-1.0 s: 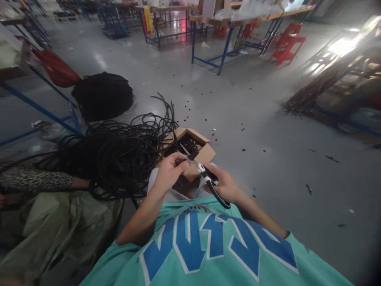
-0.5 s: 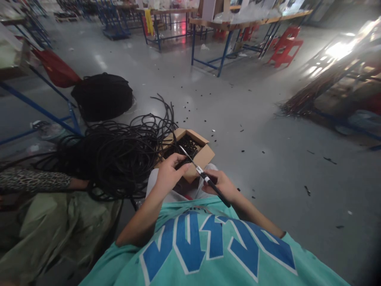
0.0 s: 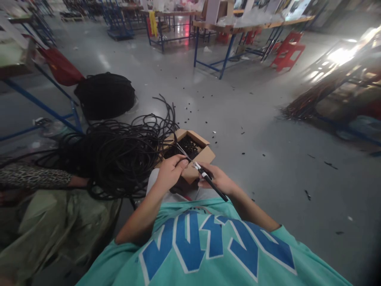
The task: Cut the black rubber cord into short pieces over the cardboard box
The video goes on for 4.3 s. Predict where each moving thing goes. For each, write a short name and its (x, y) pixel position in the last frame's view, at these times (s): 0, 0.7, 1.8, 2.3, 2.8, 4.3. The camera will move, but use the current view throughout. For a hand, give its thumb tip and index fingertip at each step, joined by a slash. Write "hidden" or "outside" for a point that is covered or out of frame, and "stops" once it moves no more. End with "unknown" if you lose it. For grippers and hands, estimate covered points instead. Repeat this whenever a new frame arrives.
black-handled scissors: (200, 170) (192, 153) hidden (206, 174) stops
black rubber cord: (181, 161) (176, 150) (173, 146) (180, 160) (181, 166) (186, 170)
left hand: (187, 161)/(189, 165) (182, 149)/(182, 147) (179, 146)/(177, 143) (190, 160)/(187, 159) (193, 167)/(187, 166) (192, 171)/(192, 170)
right hand: (198, 185)/(192, 166) (190, 164)/(185, 155) unknown

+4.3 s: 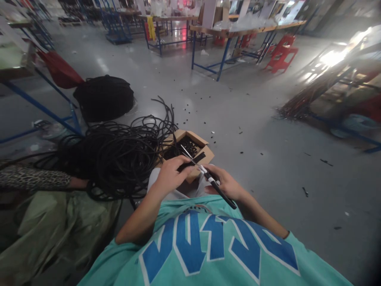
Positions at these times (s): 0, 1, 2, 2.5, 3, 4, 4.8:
black-handled scissors: (204, 172) (198, 162) (194, 157) (198, 165) (201, 170) (199, 168) (197, 166)
black rubber cord: (186, 165) (179, 156) (173, 142) (178, 156) (181, 161) (180, 160) (179, 158)
left hand: (192, 166)/(192, 165) (186, 155)/(187, 153) (180, 142)/(178, 142) (189, 158)/(185, 156) (191, 163)/(187, 162) (189, 161)/(188, 160) (187, 158)/(186, 162)
right hand: (204, 190)/(196, 169) (196, 175)/(191, 162) (192, 166)/(189, 159) (196, 178)/(193, 162) (203, 186)/(195, 171) (197, 182)/(191, 166) (195, 180)/(189, 166)

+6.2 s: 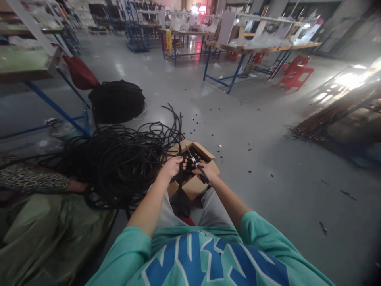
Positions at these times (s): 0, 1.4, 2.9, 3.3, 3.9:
black-handled scissors: (196, 164) (215, 206) (199, 169) (200, 163) (203, 186)
black rubber cord: (181, 164) (193, 199) (180, 171) (180, 164) (183, 176)
left hand: (186, 158)/(186, 158) (205, 202)/(203, 200) (192, 159)/(188, 164) (187, 155)/(186, 155) (195, 178)/(188, 175)
right hand: (192, 171)/(191, 167) (210, 226)/(207, 196) (197, 179)/(194, 171) (196, 170)/(194, 163) (202, 201)/(197, 181)

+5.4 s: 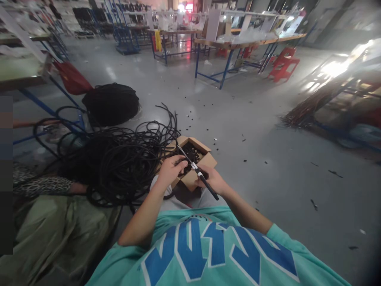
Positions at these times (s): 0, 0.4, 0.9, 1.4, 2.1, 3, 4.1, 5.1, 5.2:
black-handled scissors: (197, 170) (192, 161) (187, 154) (194, 161) (199, 173) (198, 171) (188, 153) (193, 164) (194, 166)
black rubber cord: (180, 161) (177, 155) (174, 153) (173, 150) (181, 166) (181, 164) (174, 152) (176, 154) (177, 158)
left hand: (187, 162)/(188, 161) (182, 153)/(184, 154) (180, 145)/(180, 151) (178, 150)/(177, 145) (191, 167)/(185, 166) (187, 164)/(187, 161) (179, 150)/(180, 149) (182, 154)/(180, 153) (184, 157)/(182, 157)
right hand: (196, 182)/(190, 171) (190, 170)/(186, 164) (184, 163)/(183, 158) (192, 172)/(188, 161) (200, 189)/(193, 171) (196, 183)/(190, 167) (186, 162)/(183, 157) (194, 175)/(188, 164) (194, 178)/(188, 164)

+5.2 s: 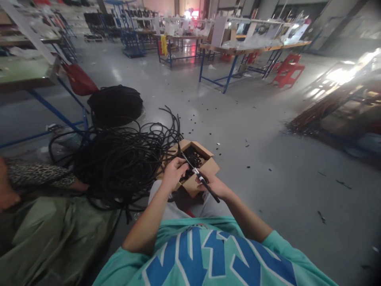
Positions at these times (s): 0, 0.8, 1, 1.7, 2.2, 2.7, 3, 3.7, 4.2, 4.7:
black-handled scissors: (198, 174) (203, 182) (202, 181) (200, 174) (197, 165) (198, 165) (201, 176) (207, 186) stops
black rubber cord: (181, 164) (186, 171) (185, 173) (183, 167) (180, 159) (180, 158) (181, 162) (188, 177) stops
left hand: (188, 164)/(186, 164) (192, 172)/(188, 169) (194, 176)/(189, 170) (191, 165)/(189, 170) (186, 159)/(186, 155) (185, 157)/(184, 153) (188, 164)/(185, 160) (200, 179)/(196, 178) (200, 180)/(197, 180) (198, 178)/(192, 175)
right hand: (198, 187)/(191, 172) (206, 197)/(197, 185) (205, 195)/(196, 184) (202, 186)/(197, 179) (195, 175)/(192, 170) (196, 177)/(193, 166) (202, 191)/(196, 175) (207, 203)/(199, 183) (209, 204)/(200, 182) (207, 200)/(199, 185)

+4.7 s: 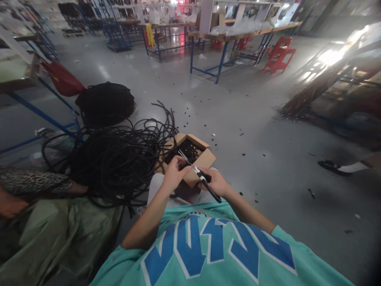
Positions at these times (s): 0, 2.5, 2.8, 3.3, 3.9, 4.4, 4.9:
black-handled scissors: (198, 172) (198, 170) (198, 170) (198, 168) (192, 159) (187, 150) (185, 151)
black rubber cord: (181, 166) (181, 164) (180, 164) (180, 163) (176, 156) (175, 152) (173, 152)
left hand: (191, 166)/(186, 164) (188, 165)/(188, 164) (189, 165)/(188, 166) (189, 165)/(185, 160) (182, 153)/(182, 155) (180, 142)/(179, 148) (177, 143)/(177, 148)
right hand: (201, 185)/(192, 173) (198, 183)/(192, 169) (199, 184)/(191, 170) (199, 180)/(192, 170) (191, 171)/(185, 160) (187, 159)/(183, 155) (183, 158)/(182, 155)

